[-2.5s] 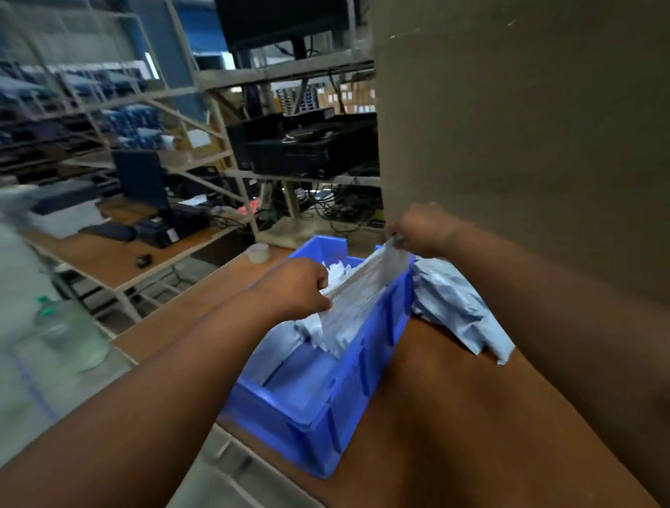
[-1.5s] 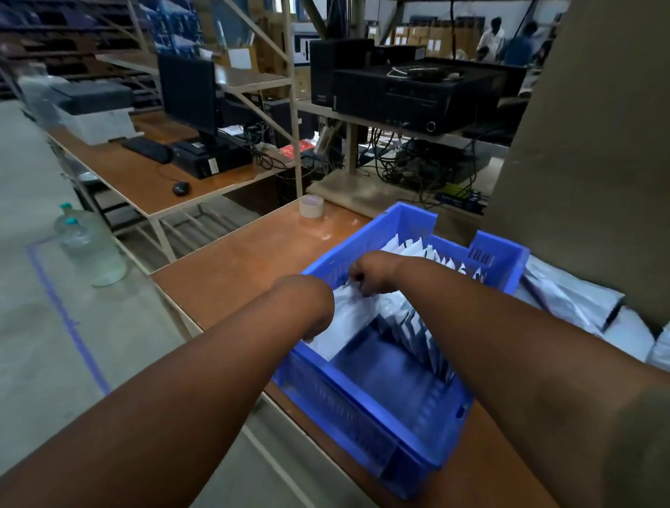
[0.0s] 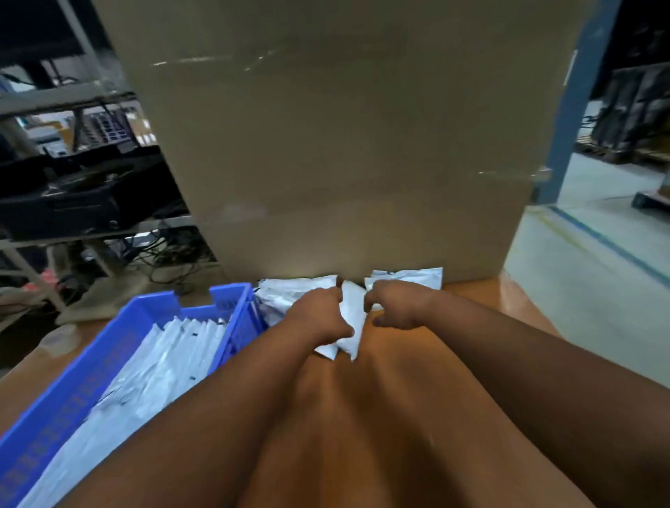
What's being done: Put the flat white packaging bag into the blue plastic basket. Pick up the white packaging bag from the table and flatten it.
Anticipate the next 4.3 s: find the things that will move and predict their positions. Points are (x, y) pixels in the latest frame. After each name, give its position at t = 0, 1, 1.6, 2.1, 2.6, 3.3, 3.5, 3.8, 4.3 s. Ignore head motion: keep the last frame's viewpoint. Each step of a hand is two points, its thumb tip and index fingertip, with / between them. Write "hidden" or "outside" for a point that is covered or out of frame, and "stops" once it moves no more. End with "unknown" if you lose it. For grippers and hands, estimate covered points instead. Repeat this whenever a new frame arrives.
white packaging bag: (406, 279) (407, 286) (416, 380) (403, 481) (406, 495) (408, 489) (403, 492) (410, 493) (394, 496)
left hand: (350, 331)/(341, 307) (394, 304)/(387, 296) (398, 411)/(397, 375) outside/(384, 468) (404, 496)/(391, 440) (400, 496)/(389, 441) (377, 503)/(358, 448) outside/(359, 462) outside/(358, 461)
right hand: (373, 321)/(366, 309) (422, 294)/(417, 283) (426, 417)/(423, 389) outside/(418, 484) (410, 479)/(405, 428) (405, 480)/(401, 437) (397, 489)/(390, 440) outside/(371, 459) (376, 506)/(372, 456)

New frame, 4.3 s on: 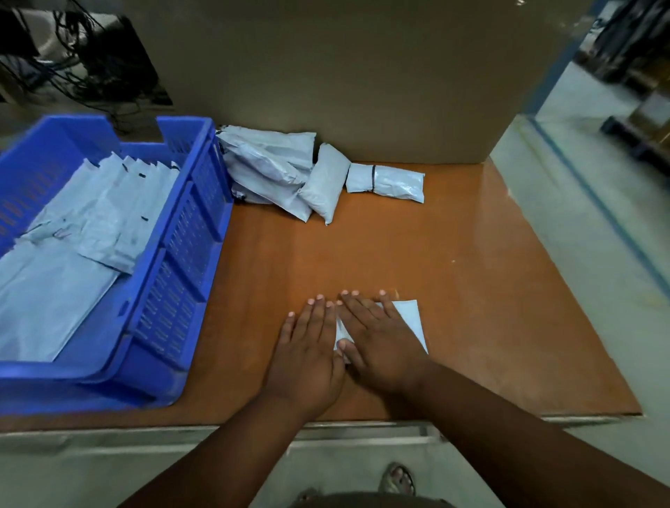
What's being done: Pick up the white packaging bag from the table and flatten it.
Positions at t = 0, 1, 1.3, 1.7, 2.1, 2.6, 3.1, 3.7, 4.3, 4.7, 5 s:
left hand: (336, 349)/(328, 307) (380, 360)/(373, 313) (361, 395)/(344, 326) (360, 401)/(344, 330) (381, 401)/(364, 321) (387, 385)/(374, 315) (351, 320)/(342, 282) (345, 315)/(336, 284) (345, 336)/(346, 300) (349, 348)/(341, 305) (334, 337)/(322, 292)
right hand: (343, 339)/(342, 303) (385, 340)/(392, 298) (369, 381)/(371, 320) (362, 381)/(358, 327) (377, 366)/(376, 314) (377, 359)/(389, 313) (379, 317)/(385, 284) (378, 309)/(385, 281) (380, 320)/(380, 285) (367, 342)/(378, 299) (395, 338)/(402, 295)

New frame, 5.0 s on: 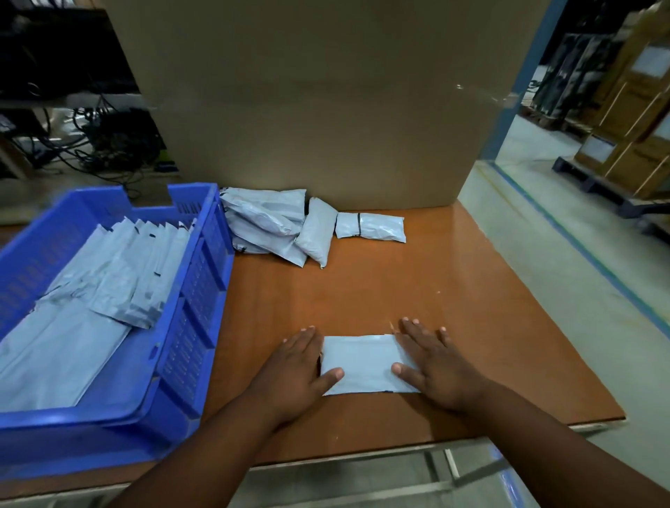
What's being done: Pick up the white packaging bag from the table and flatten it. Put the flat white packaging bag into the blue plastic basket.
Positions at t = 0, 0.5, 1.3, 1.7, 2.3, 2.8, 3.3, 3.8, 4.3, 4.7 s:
white packaging bag: (366, 363) (379, 362) (243, 257) (44, 327) (54, 357) (54, 355) hidden hidden hidden hidden
white packaging bag with black stripe: (371, 226) (371, 226) (371, 226) (371, 226) (371, 226) (371, 226) (371, 226) (357, 232) (342, 243) (343, 253)
left hand: (340, 368)/(324, 328) (367, 366)/(355, 337) (222, 261)/(196, 249) (29, 324)/outside (15, 405)/(22, 375) (28, 394)/(16, 370) (183, 242)/(158, 243) (368, 237)/(361, 229) (379, 238)/(361, 217) (375, 244)/(361, 227)
right hand: (395, 365)/(397, 326) (380, 364)/(379, 335) (256, 231)/(242, 220) (78, 269)/(56, 269) (74, 339)/(61, 345) (70, 319)/(65, 320) (181, 241)/(175, 238) (378, 234)/(370, 226) (370, 238)/(369, 215) (377, 240)/(368, 227)

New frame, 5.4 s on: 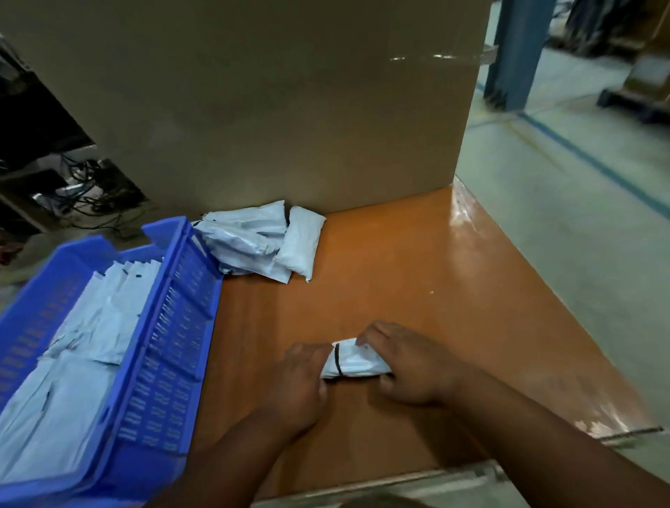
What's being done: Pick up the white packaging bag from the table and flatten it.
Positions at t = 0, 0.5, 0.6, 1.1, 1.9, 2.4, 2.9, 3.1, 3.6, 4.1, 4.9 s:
white packaging bag with black stripe: (354, 358) (369, 378) (363, 382) (355, 370) (361, 344) (370, 351) (385, 357) (386, 351) (379, 347) stops
left hand: (320, 382)/(333, 347) (308, 393)/(293, 375) (311, 413)/(301, 382) (337, 414)/(333, 372) (370, 374)/(356, 342) (372, 333)/(362, 314) (373, 335)/(364, 311) (368, 333)/(361, 307) (346, 362)/(346, 330) (347, 363)/(342, 329) (347, 396)/(337, 351)
right hand: (381, 378)/(361, 346) (375, 378)/(372, 351) (364, 402)/(358, 373) (343, 414)/(340, 369) (399, 370)/(387, 336) (383, 316)/(384, 302) (380, 321)/(377, 298) (376, 319)/(377, 296) (355, 356)/(348, 323) (352, 352)/(350, 324) (356, 383)/(350, 345)

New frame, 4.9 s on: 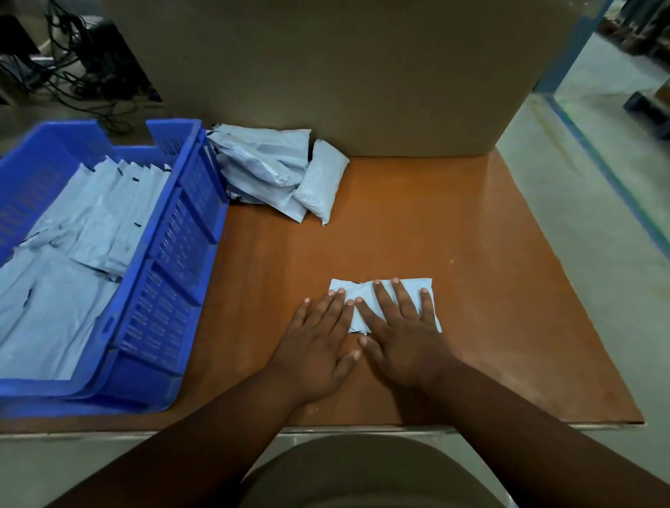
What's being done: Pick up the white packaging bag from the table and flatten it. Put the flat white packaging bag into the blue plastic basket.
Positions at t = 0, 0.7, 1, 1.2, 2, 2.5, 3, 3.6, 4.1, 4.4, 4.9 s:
white packaging bag with black stripe: (383, 305) (389, 304) (392, 301) (394, 301) (384, 301) (389, 303) (387, 303) (396, 305) (409, 294) (334, 235) outside
left hand: (355, 347)/(350, 303) (402, 350)/(400, 294) (397, 349)/(396, 295) (395, 350)/(394, 296) (373, 333)/(372, 286) (338, 316)/(325, 273) (378, 316)/(369, 276) (375, 316)/(342, 254) (374, 288)/(354, 285) (298, 238)/(287, 224) outside
right hand: (365, 336)/(364, 299) (401, 337)/(407, 292) (402, 336)/(406, 292) (402, 337)/(406, 292) (378, 309)/(376, 273) (441, 301)/(449, 266) (389, 311)/(389, 273) (408, 318)/(405, 272) (411, 279)/(406, 261) (341, 209)/(323, 189) (20, 214)/outside

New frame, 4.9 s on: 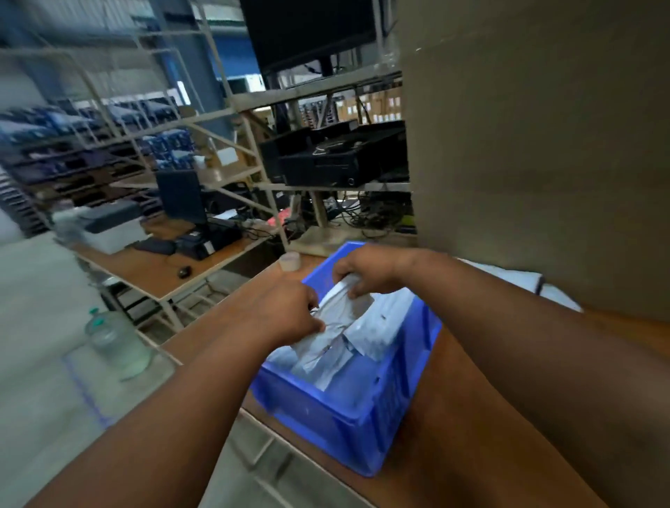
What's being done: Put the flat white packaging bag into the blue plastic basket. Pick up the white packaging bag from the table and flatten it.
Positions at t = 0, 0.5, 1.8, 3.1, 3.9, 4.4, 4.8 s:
white packaging bag with black stripe: (333, 317) (318, 348) hidden (322, 357) stops
white packaging bag: (561, 297) (561, 297) (561, 297) (590, 420) outside outside outside
left hand: (323, 321)/(304, 317) (302, 374)/(300, 357) (456, 303)/(450, 297) (547, 440)/(562, 400) outside/(516, 462) outside/(559, 457) outside/(568, 479)
right hand: (354, 294)/(342, 284) (336, 339)/(327, 336) (469, 309)/(469, 307) (612, 422)/(602, 400) outside/(593, 494) outside/(657, 488) outside/(618, 486)

